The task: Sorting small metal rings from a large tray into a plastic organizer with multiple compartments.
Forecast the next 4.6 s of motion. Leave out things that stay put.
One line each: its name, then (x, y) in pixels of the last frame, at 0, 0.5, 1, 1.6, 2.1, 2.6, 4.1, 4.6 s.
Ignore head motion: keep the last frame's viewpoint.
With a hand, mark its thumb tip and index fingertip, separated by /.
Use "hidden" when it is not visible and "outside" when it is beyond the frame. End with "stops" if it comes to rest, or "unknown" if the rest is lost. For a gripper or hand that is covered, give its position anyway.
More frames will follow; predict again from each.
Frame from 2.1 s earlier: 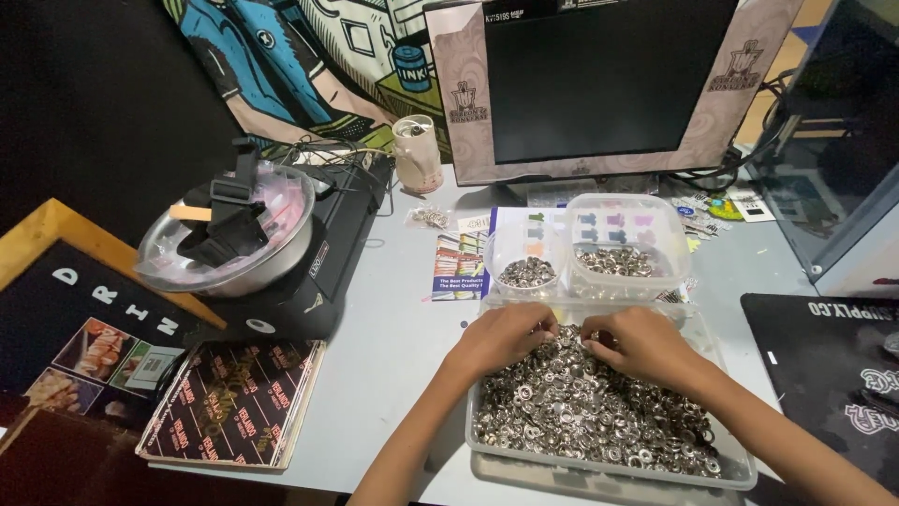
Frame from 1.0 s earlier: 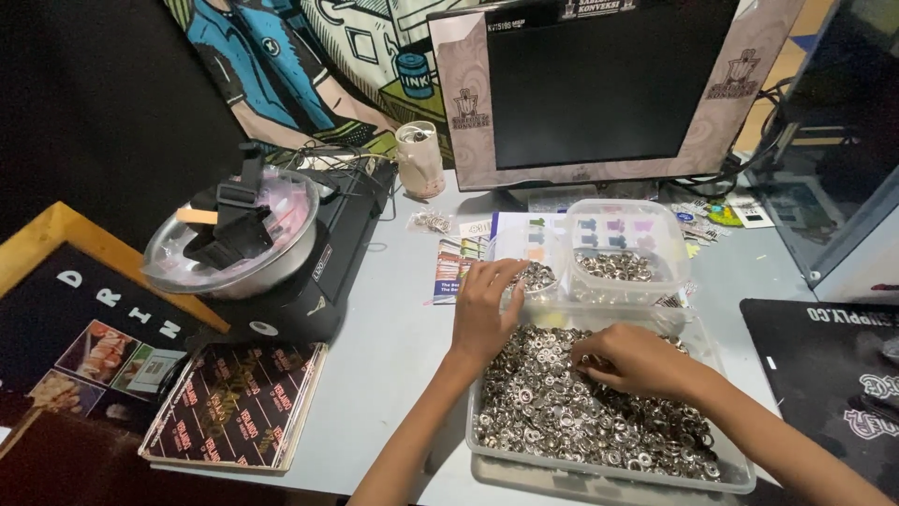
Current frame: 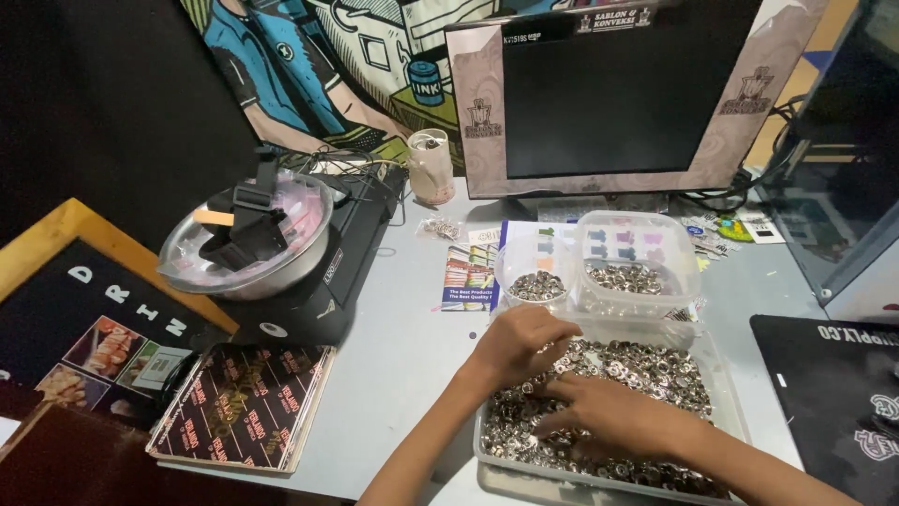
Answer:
left hand: (569, 338)/(577, 336) (568, 348)/(584, 343) (567, 351)/(569, 343) (572, 358)/(576, 346) (568, 352)/(568, 346) (570, 354)/(566, 346) (531, 301)/(531, 293) (563, 333)/(562, 329)
right hand: (580, 449)/(536, 434) (604, 367)/(582, 357) (588, 367)/(579, 363) (578, 354)/(579, 355) (580, 353)/(575, 353) (580, 354)/(573, 351) (579, 407)/(578, 409) (584, 480)/(539, 433)

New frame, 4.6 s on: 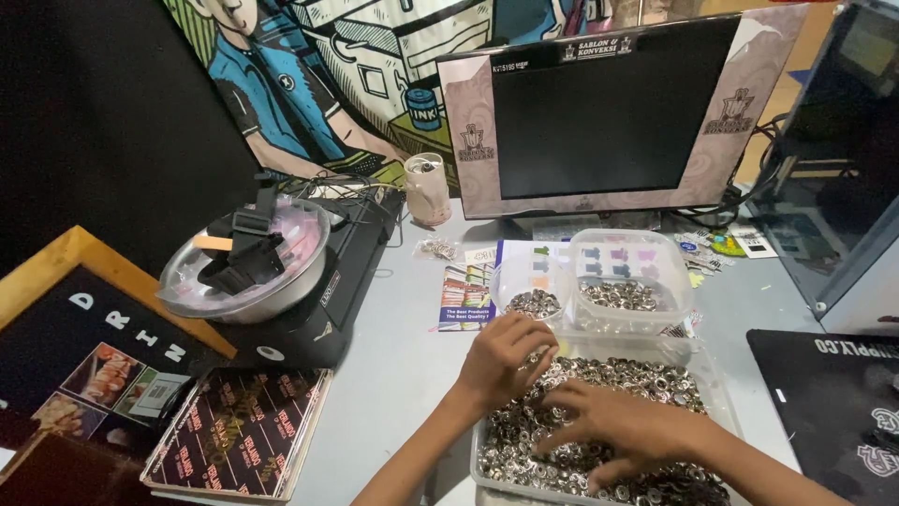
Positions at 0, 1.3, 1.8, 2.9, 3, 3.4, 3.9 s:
left hand: (556, 350)/(556, 347) (561, 381)/(557, 370) (553, 392)/(555, 375) (531, 389)/(542, 383) (523, 387)/(540, 382) (533, 389)/(545, 384) (536, 391)/(544, 385)
right hand: (579, 501)/(534, 453) (576, 379)/(570, 376) (577, 381)/(565, 377) (598, 345)/(594, 299) (593, 350)/(582, 315) (585, 395)/(565, 367) (578, 450)/(571, 449)

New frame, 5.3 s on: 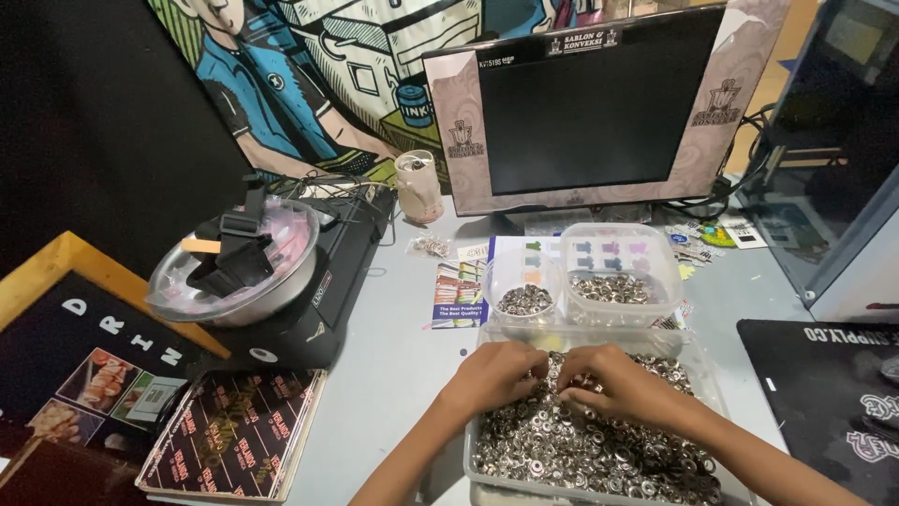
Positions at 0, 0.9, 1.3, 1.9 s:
small silver metal ring: hidden (560, 365) (535, 331) hidden
left hand: (531, 384)/(536, 380) (553, 376)/(549, 363) (538, 334)/(529, 335) (519, 315)/(517, 302)
right hand: (560, 401)/(559, 399) (573, 368)/(565, 360) (567, 369)/(561, 356) (566, 431)/(567, 428)

